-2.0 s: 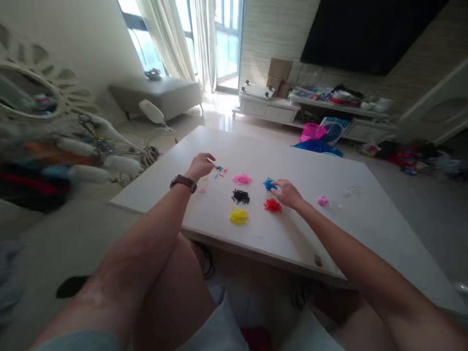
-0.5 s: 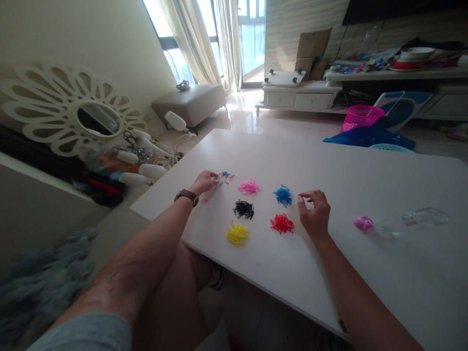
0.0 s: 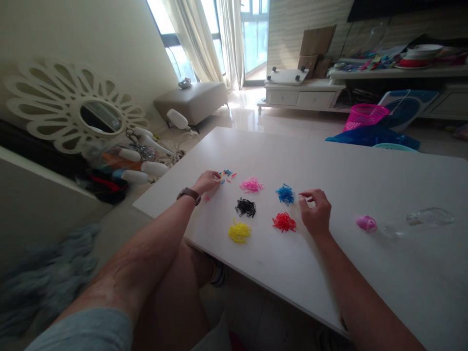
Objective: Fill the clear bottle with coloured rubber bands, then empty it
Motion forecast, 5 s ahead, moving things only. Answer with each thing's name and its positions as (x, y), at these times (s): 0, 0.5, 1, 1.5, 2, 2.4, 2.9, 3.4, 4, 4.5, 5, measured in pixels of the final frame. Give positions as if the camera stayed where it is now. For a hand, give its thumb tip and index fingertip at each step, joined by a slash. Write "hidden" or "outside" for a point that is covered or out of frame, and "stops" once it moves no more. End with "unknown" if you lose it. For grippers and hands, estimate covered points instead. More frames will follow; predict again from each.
blue rubber band: hidden hidden (241, 186) (264, 204) (293, 194) (289, 192) hidden hidden hidden hidden hidden
yellow rubber band: hidden hidden hidden hidden hidden (260, 206) (265, 205) (273, 205) (271, 207) (249, 231) hidden
black rubber band: hidden hidden hidden hidden (261, 207) (257, 204) (262, 205) (265, 208) (247, 200) hidden hidden
left hand: (220, 183)/(221, 180) (217, 184)/(218, 181) (242, 191)/(239, 186) (265, 210)/(265, 203) (259, 211)/(260, 203) (259, 210)/(260, 203) (266, 211)/(267, 205) (262, 210)/(265, 203) (244, 202)/(248, 199) (235, 182)/(236, 181) (220, 183)/(221, 182)
right hand: (302, 196)/(300, 197) (302, 196)/(299, 198) (282, 203)/(279, 204) (269, 209)/(262, 206) (293, 194)/(291, 195) (289, 195)/(288, 194) (267, 212)/(265, 207) (275, 205)/(274, 209) (273, 206)/(272, 210) (250, 234)/(248, 238) (252, 228)/(247, 226)

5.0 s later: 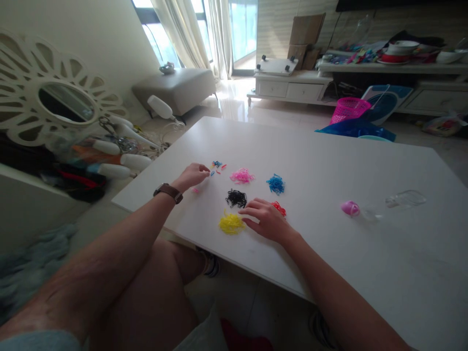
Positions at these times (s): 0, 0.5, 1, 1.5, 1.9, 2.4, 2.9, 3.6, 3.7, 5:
red rubber band: hidden hidden hidden hidden hidden (219, 173) hidden hidden hidden (254, 195)
left hand: (209, 175)/(210, 174) (218, 176)/(216, 170) (226, 173)/(224, 169) (217, 169)/(216, 168) (217, 171)/(214, 167) (216, 175)/(218, 173) (211, 178)/(215, 173) (218, 176)/(218, 176) (218, 176)/(218, 177) (259, 196)/(255, 196)
right hand: (244, 218)/(238, 217) (246, 215)/(240, 214) (249, 213)/(241, 213) (250, 213)/(242, 214) (251, 213)/(243, 213) (251, 213)/(244, 215) (251, 213)/(244, 215) (250, 213)/(244, 216) (250, 213)/(244, 216) (256, 198)/(252, 196)

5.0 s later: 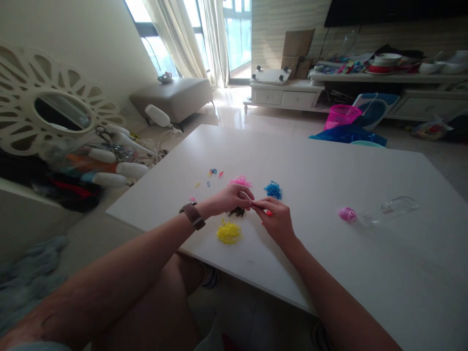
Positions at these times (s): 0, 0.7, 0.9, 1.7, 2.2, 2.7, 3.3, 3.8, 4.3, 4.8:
small cluster of mixed-colour rubber bands: (214, 175) (214, 175) (217, 173) (203, 188) (204, 191) (198, 198) stops
red rubber band: (252, 203) (248, 212) hidden hidden hidden (251, 209) (254, 204) (262, 216) (271, 214) hidden
blue rubber band: hidden (249, 213) (254, 208) (252, 209) (253, 210) (253, 209) (256, 203) (277, 192) (274, 192) (264, 198)
left hand: (257, 204)/(253, 204) (244, 204)/(247, 202) (222, 181)/(219, 174) (202, 190)/(202, 188) (205, 193)/(208, 189) (255, 213)/(256, 207) (253, 205)/(252, 205) (262, 217)/(257, 218) (272, 214)/(271, 213) (268, 202)/(263, 203)
right hand: (254, 206)/(250, 204) (251, 214)/(250, 218) (255, 209)/(254, 213) (254, 209)/(253, 214) (256, 210)/(254, 214) (252, 209)/(254, 209) (257, 204)/(256, 204) (276, 189)/(279, 189) (274, 190)/(276, 190) (263, 198)/(264, 195)

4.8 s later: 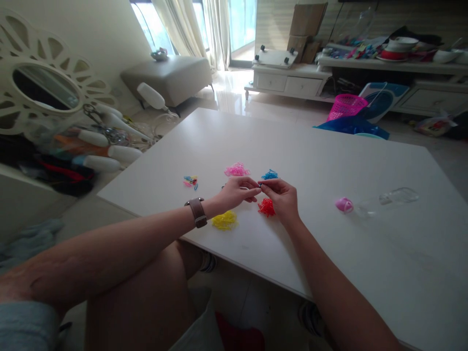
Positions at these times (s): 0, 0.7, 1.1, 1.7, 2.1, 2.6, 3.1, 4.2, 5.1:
black rubber band: (260, 186) (253, 183) (233, 190) hidden hidden hidden hidden hidden hidden
blue rubber band: (261, 185) (269, 182) (276, 180) (276, 180) (272, 181) hidden hidden hidden hidden
left hand: (265, 190)/(259, 191) (252, 186)/(250, 185) (232, 191)/(233, 190) (211, 165)/(208, 164) (197, 176)/(193, 173) (200, 187)/(195, 184) (199, 183)/(195, 182) (200, 183)/(197, 183) (197, 179)/(198, 176)
right hand: (260, 186)/(262, 183) (268, 181)/(273, 180) (276, 177)/(279, 181) (276, 180)/(279, 176) (273, 182)/(273, 176) (273, 183)/(274, 177) (274, 183)/(273, 180) stops

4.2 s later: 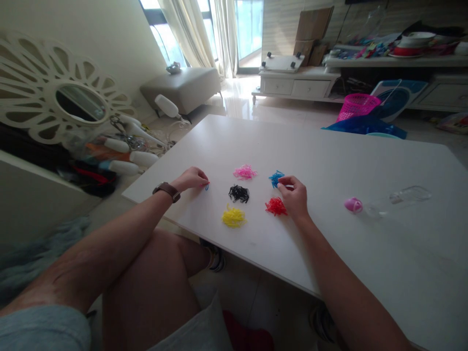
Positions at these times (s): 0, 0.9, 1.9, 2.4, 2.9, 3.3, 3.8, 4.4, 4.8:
yellow rubber band: hidden (207, 178) (233, 212) hidden hidden hidden hidden hidden hidden
red rubber band: hidden hidden hidden (244, 207) (252, 199) (277, 182) (279, 188) (275, 199) hidden
left hand: (211, 184)/(208, 184) (208, 180)/(208, 178) (232, 216)/(235, 213) (246, 211)/(244, 207) (250, 199)/(247, 197) (241, 190)/(239, 190) (239, 184)/(239, 184) (236, 183)/(237, 182) (210, 166)/(211, 165)
right hand: (280, 183)/(278, 182) (279, 183)/(277, 183) (278, 184)/(276, 183) (253, 201)/(254, 201) (255, 200)/(255, 204) (279, 182)/(278, 185) (281, 187)/(281, 190) (278, 199)/(281, 203) (281, 193)/(283, 197)

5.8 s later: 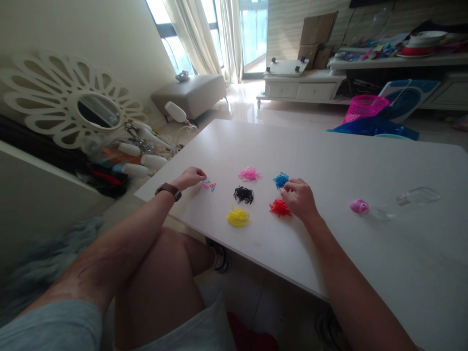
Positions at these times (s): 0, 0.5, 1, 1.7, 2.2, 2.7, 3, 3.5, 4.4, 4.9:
pink rubber band: hidden hidden hidden hidden hidden hidden hidden (206, 180) (245, 171) hidden
blue rubber band: hidden hidden hidden hidden hidden hidden hidden hidden (243, 170) (263, 177)
left hand: (210, 181)/(206, 181) (217, 185)/(213, 185) (211, 177)/(206, 177) (207, 186)/(204, 182) (207, 186)/(205, 181) (210, 185)/(206, 180) (208, 186)/(206, 181) (209, 185)/(206, 180) (246, 172)/(244, 170) (264, 180)/(264, 178)
right hand: (282, 189)/(286, 197) (279, 188)/(286, 197) (279, 188)/(286, 197) (278, 189)/(285, 198) (277, 190)/(284, 199) (277, 189)/(284, 198) (277, 189)/(283, 199) (277, 189)/(283, 199) (276, 191)/(282, 200) (274, 193)/(271, 189)

